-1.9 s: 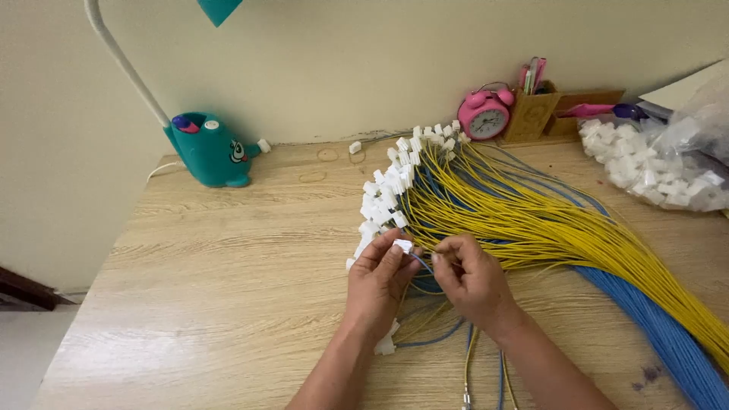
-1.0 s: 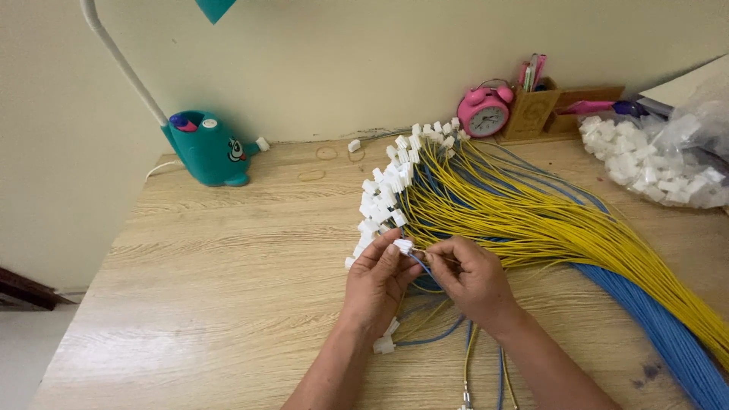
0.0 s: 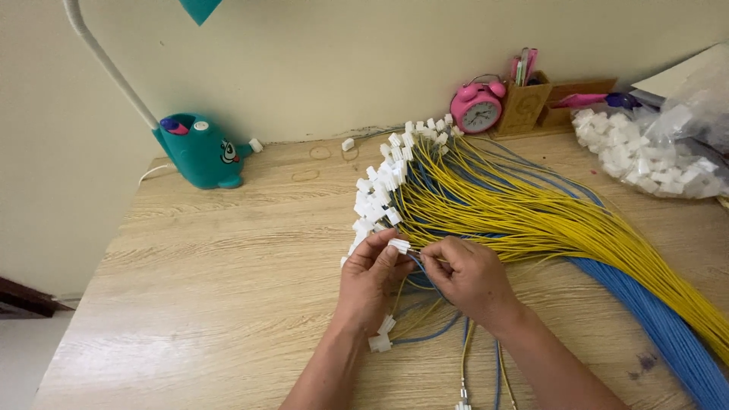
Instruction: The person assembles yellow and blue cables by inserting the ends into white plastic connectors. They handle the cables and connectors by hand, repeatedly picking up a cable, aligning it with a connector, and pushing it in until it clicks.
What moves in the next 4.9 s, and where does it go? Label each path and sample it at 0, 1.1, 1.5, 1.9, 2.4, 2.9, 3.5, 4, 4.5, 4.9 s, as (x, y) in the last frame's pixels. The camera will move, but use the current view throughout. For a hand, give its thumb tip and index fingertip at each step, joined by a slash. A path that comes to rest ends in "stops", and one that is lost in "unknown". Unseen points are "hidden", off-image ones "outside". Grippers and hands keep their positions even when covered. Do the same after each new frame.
yellow wire with metal terminal: (465, 358) (465, 358) (465, 358) (465, 358) (465, 358) (465, 358) (465, 358) (462, 370) (466, 276) (465, 269)
left hand: (394, 249)/(395, 233) (397, 248)/(397, 235) (401, 249)/(401, 236) (396, 247)/(397, 234) (401, 247)/(400, 233) (404, 249)/(403, 236) (398, 248)/(400, 235) (400, 252)/(407, 239) (436, 266)/(444, 258) (452, 273)/(456, 259)
right hand: (426, 255)/(428, 260) (420, 253)/(424, 259) (421, 252)/(422, 256) (429, 255)/(426, 260) (425, 252)/(423, 261) (423, 254)/(424, 261) (468, 335)/(458, 324) (461, 374)/(455, 379) (476, 279)/(466, 279) (473, 270)/(468, 281)

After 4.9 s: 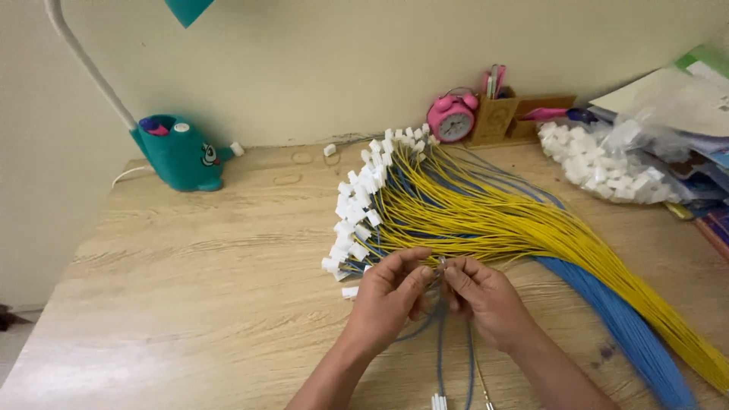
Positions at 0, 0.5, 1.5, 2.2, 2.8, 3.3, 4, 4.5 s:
white connector with blue wire: (439, 402) (439, 402) (439, 402) (439, 402) (439, 402) (439, 402) outside (446, 334)
left hand: (429, 270)/(433, 257) (428, 273)/(429, 276) (422, 273)/(425, 273) (421, 274)/(428, 268) (425, 282)/(435, 271) (425, 281)/(435, 272) outside/(453, 406) (446, 337)/(452, 339)
right hand: (449, 268)/(444, 279) (438, 284)/(437, 294) (442, 281)/(443, 275) (443, 284)/(442, 283) (452, 281)/(450, 276) (447, 286)/(445, 275) (449, 286)/(448, 276) (452, 273)/(448, 270)

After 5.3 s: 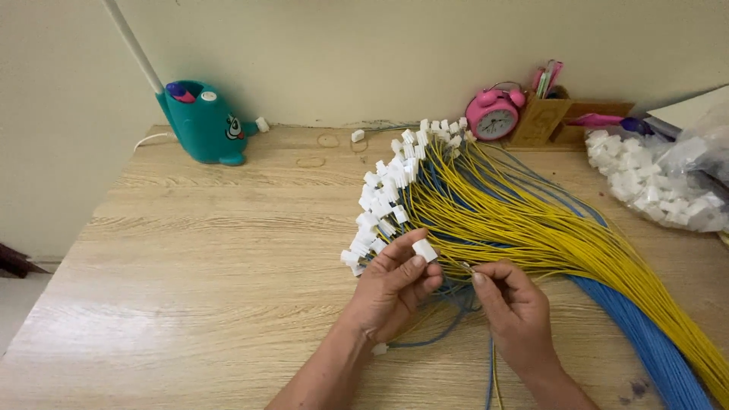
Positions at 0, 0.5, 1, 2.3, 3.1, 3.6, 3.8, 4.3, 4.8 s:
white connector with blue wire: (425, 251) (431, 260) (430, 263) (439, 271) (443, 275) (439, 273) (438, 272) (445, 278) (444, 268)
yellow wire with metal terminal: (474, 272) (473, 272) (473, 273) (461, 283) (458, 284) (465, 287) (464, 285) (462, 290) (463, 285)
left hand: (424, 261)/(425, 234) (428, 267)/(434, 243) (423, 251)/(421, 245) (433, 257)/(429, 263) (435, 260)/(431, 266) (431, 259)/(426, 265) (432, 258)/(426, 265) (439, 262)/(436, 268) (435, 260)/(438, 250)
right hand: (480, 280)/(472, 278) (478, 279)/(473, 275) (477, 279)/(470, 276) (462, 288)/(461, 282) (463, 285)/(465, 292) (460, 290)/(460, 286) stops

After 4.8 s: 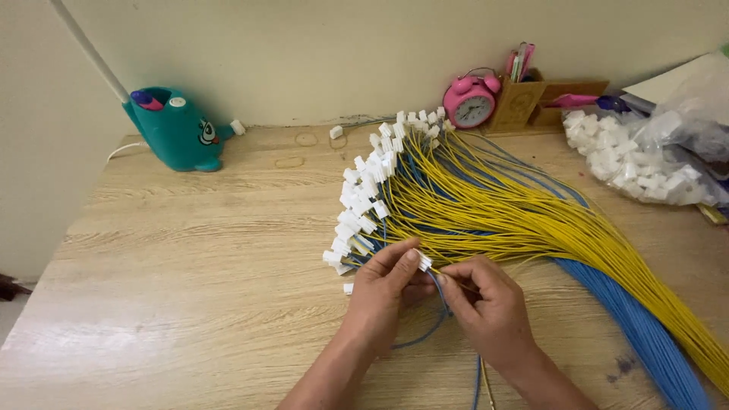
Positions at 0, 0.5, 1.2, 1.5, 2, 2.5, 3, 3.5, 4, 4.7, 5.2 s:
white connector with blue wire: (424, 262) (425, 266) (424, 266) (425, 266) (422, 264) (423, 268) (422, 266) (423, 268) (424, 270) (411, 253) (391, 237)
yellow wire with metal terminal: (445, 277) (446, 282) (444, 283) (444, 283) (443, 281) (443, 284) (442, 282) (441, 284) (441, 285) (433, 272) (421, 255)
left hand: (417, 254)/(420, 243) (416, 259)/(418, 254) (417, 260)/(418, 254) (417, 259)/(419, 253) (413, 256)/(412, 256) (413, 259)/(411, 263) (415, 258)/(412, 261) (415, 261)/(415, 255) (414, 263)/(415, 257) (404, 246)/(405, 238) (387, 240)/(387, 222)
right hand: (442, 279)/(441, 278) (442, 283)/(442, 286) (439, 283)/(440, 286) (439, 284)/(440, 287) (440, 283)/(441, 290) (438, 285)/(441, 290) (439, 285)/(440, 288) (440, 286)/(441, 288) (440, 288)/(443, 291) (439, 281)/(435, 270) (438, 280)/(435, 263)

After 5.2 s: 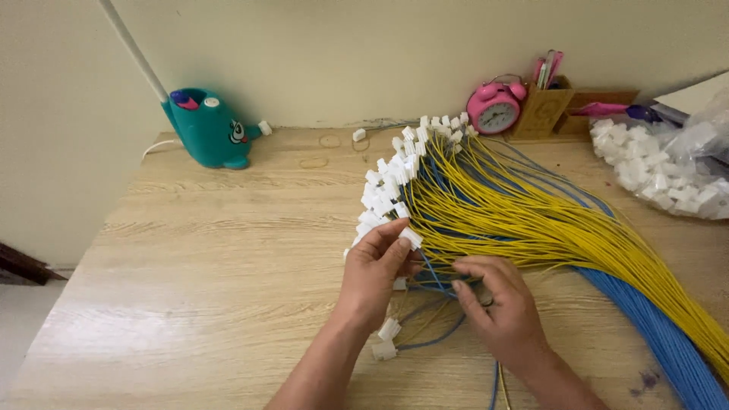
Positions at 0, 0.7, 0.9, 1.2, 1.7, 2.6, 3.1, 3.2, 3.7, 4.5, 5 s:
white connector with blue wire: (411, 238) (408, 253) (396, 270) (396, 270) (396, 270) hidden hidden hidden hidden hidden hidden
yellow wire with metal terminal: (441, 257) (438, 273) hidden hidden hidden hidden hidden hidden hidden hidden hidden
white connector with blue wire: hidden outside outside outside outside (413, 217) (412, 220) (413, 221) (416, 244) (411, 229) (407, 219)
yellow wire with metal terminal: (502, 388) (502, 388) (502, 388) (505, 383) (501, 390) (454, 219) (426, 228) (426, 230) (427, 227) (431, 225) (422, 232)
left hand: (407, 241)/(408, 224) (391, 241)/(388, 215) (392, 255)/(395, 234) outside/(449, 396) outside (405, 210)/(410, 197) (402, 216)/(409, 202) (404, 216)/(409, 201) (422, 222)/(420, 232) (404, 218)/(413, 211) (398, 216)/(405, 205)
right hand: (457, 283)/(454, 266) (489, 292)/(480, 285) (513, 343)/(505, 337) (515, 399)/(503, 395) (496, 398)/(493, 387) (466, 214)/(459, 217) (445, 229)/(439, 228) (446, 228)/(440, 227) (440, 230)/(434, 230) (446, 228)/(442, 235) (447, 230)/(445, 239)

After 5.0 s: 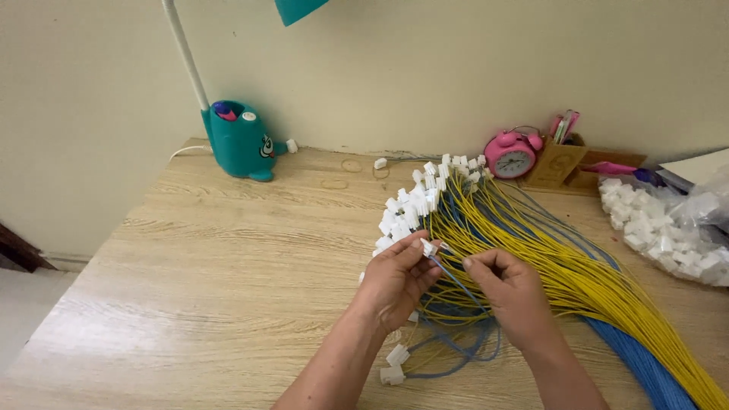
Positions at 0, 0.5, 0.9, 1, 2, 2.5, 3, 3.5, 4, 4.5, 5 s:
left hand: (421, 243)/(427, 234) (420, 241)/(428, 235) (420, 243)/(432, 236) (420, 243)/(431, 236) (419, 245)/(431, 231) (422, 243)/(427, 234) (422, 241)/(423, 236) (424, 243)/(422, 236) (430, 248)/(429, 239) (433, 249)/(432, 239) (436, 251)/(435, 238)

